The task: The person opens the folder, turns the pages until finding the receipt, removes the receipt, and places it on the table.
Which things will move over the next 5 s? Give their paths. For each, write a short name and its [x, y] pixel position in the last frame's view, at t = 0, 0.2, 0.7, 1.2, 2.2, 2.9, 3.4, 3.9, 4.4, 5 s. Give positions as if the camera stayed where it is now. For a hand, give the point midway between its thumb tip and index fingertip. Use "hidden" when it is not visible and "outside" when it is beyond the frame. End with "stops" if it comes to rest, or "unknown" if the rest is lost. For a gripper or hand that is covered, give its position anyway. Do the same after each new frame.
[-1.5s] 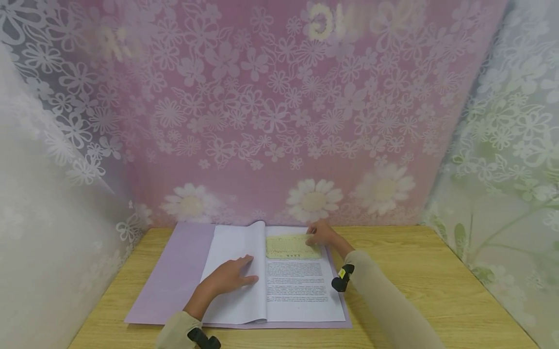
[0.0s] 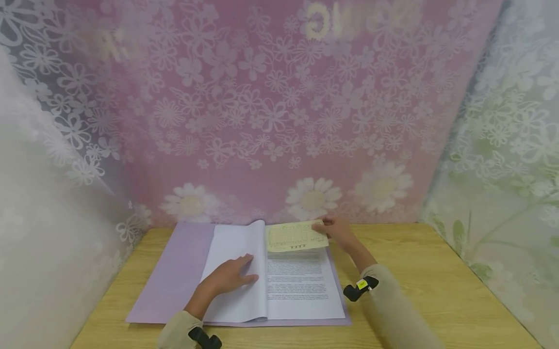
yellow paper receipt: [297, 237] [301, 230] [316, 222] [334, 227] [356, 237] [363, 244] [365, 250] stops
right hand: [317, 225] [323, 220] [338, 215] [355, 217] [383, 227] [389, 232] [389, 238] [384, 243] stops

